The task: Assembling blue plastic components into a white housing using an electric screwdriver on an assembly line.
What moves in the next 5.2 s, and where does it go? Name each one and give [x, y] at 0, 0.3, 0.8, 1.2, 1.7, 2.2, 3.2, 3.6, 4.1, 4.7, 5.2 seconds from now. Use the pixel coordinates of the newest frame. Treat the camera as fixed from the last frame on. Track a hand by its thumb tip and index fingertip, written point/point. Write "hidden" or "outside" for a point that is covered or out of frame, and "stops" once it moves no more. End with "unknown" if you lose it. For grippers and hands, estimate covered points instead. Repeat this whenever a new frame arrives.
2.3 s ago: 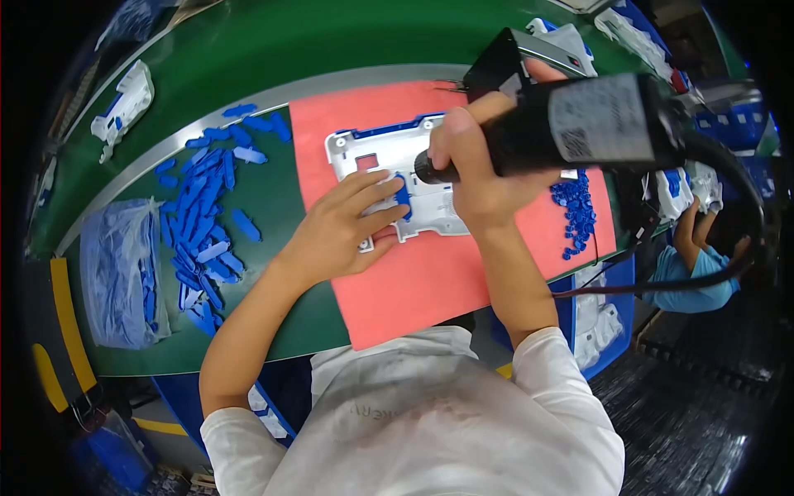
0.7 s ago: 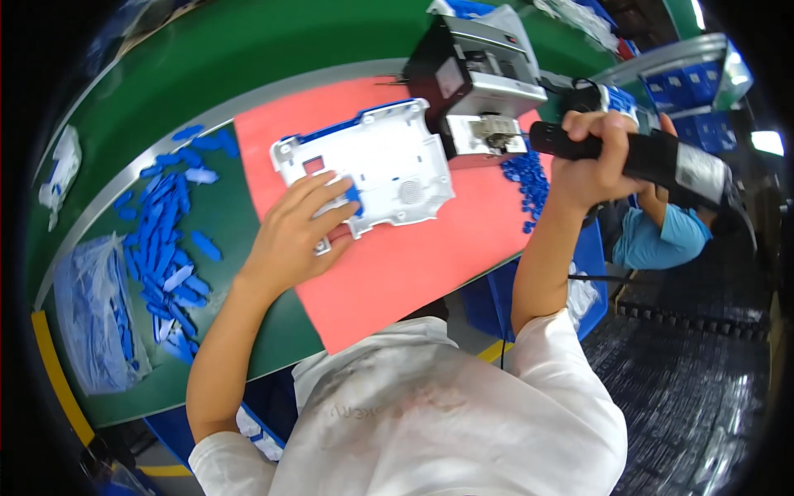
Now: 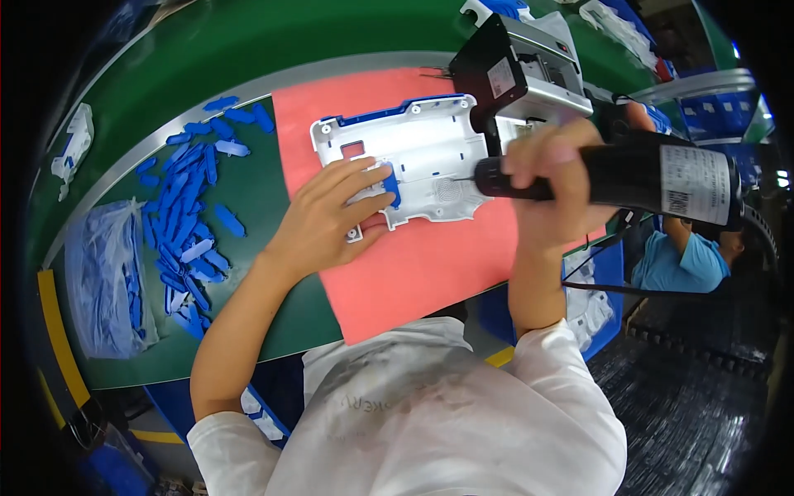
black electric screwdriver: [614, 177] [546, 124] [531, 133] [535, 183] [673, 176] [631, 170] [517, 145] [571, 169] [634, 143] [528, 149] [537, 163]
left hand: [368, 226]/[385, 199] [371, 228]/[383, 202] [375, 229]/[385, 204] [376, 229]/[385, 205] [367, 227]/[381, 200] [364, 227]/[381, 187] [375, 227]/[381, 175] [375, 231]/[385, 186] [375, 232]/[384, 193] [380, 232]/[392, 193] [384, 233]/[395, 205]
right hand: [560, 136]/[629, 95] [435, 120]/[502, 55] [420, 133]/[473, 76] [417, 157]/[450, 125] [647, 135]/[689, 132] [580, 133]/[640, 101] [392, 147]/[431, 97] [499, 140]/[577, 103] [599, 115]/[644, 106] [420, 160]/[477, 85] [417, 166]/[469, 96]

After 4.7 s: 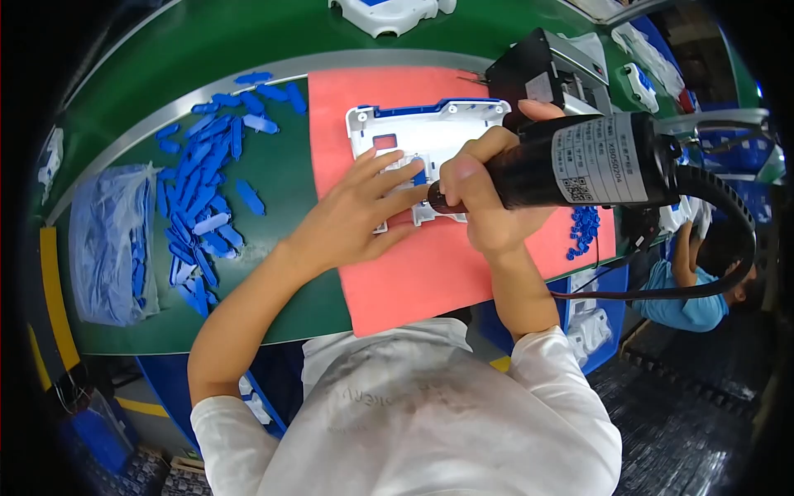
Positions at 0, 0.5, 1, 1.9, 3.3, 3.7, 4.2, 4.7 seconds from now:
black electric screwdriver: [561, 165] [550, 179] [552, 193] [541, 198] [619, 165] [607, 118] stops
white housing with blue trim: [424, 151] [436, 147] [439, 151] [438, 149] [402, 6] [363, 4] stops
white housing with blue trim: [391, 12] [391, 12] [391, 12] [391, 12] [391, 12] [241, 11] outside [442, 213]
left hand: [404, 226]/[421, 189] [408, 228]/[423, 201] [406, 229]/[427, 195] [407, 228]/[419, 200] [426, 25]/[407, 14] [268, 13]/outside [151, 14]/outside [360, 232]/[354, 191]
right hand: [461, 160]/[528, 97] [457, 165]/[519, 106] [472, 174]/[533, 120] [449, 186]/[492, 132] [533, 197]/[560, 164] [562, 224]/[577, 206] [559, 207]/[562, 202] [455, 208]/[452, 193]

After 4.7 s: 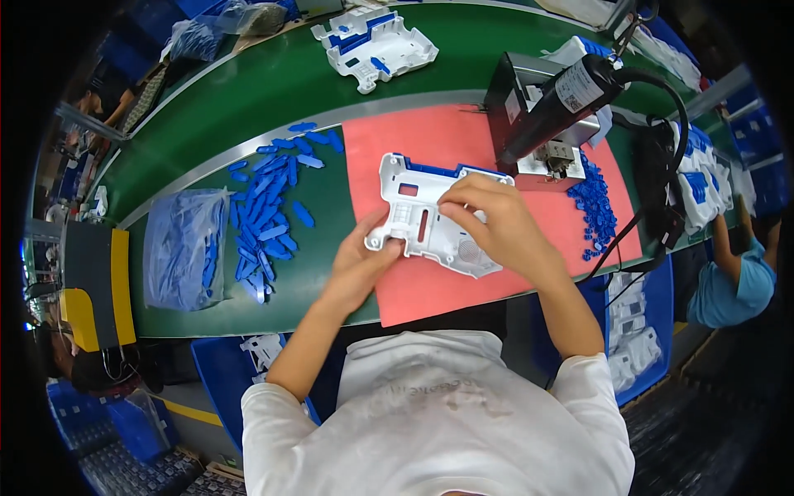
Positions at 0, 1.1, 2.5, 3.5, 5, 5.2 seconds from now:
black electric screwdriver: [561, 105] [561, 105] [681, 202] [540, 156] stops
white housing with blue trim: [440, 217] [445, 228] [433, 211] [435, 184] stops
blue plastic strip: hidden [414, 216] [414, 234] [434, 206] stops
left hand: [386, 240]/[385, 211] [406, 231]/[402, 214] [399, 266]/[414, 242] [425, 239]/[431, 212] stops
right hand: [451, 213]/[448, 201] [417, 218]/[409, 201] [628, 147]/[637, 147] [446, 162]/[482, 112] stops

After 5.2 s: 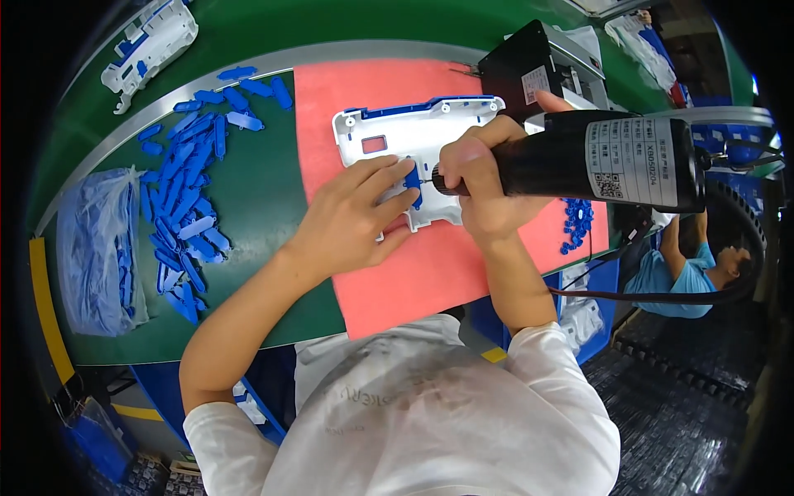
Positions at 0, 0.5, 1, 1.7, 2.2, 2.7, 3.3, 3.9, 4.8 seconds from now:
black electric screwdriver: [577, 159] [559, 179] [659, 219] [679, 207] [672, 196] [561, 116] [545, 115] [691, 232] [623, 173]
white housing with blue trim: [413, 155] [418, 156] [422, 158] [430, 156] [428, 158] [418, 162] [411, 160] [434, 159] [421, 156]
right hand: [463, 140]/[537, 89] [443, 151]/[493, 120] [604, 162]/[607, 165] [639, 157]/[672, 156] [628, 155]/[674, 144] [445, 103]/[523, 53] [432, 111]/[486, 68] [658, 173]/[647, 177] [520, 142]/[609, 96]

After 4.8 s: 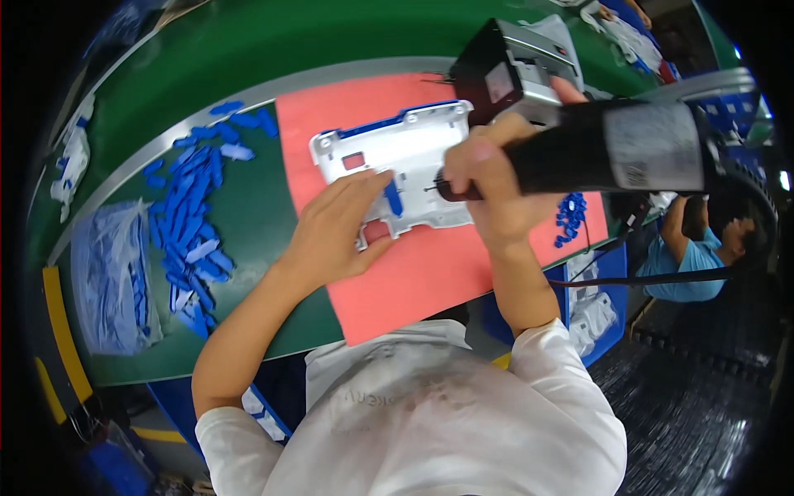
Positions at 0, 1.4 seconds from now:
black electric screwdriver: [583, 151] [652, 189]
left hand: [384, 235]/[393, 179] [383, 237]/[387, 196]
right hand: [474, 139]/[559, 78] [597, 145]/[612, 134]

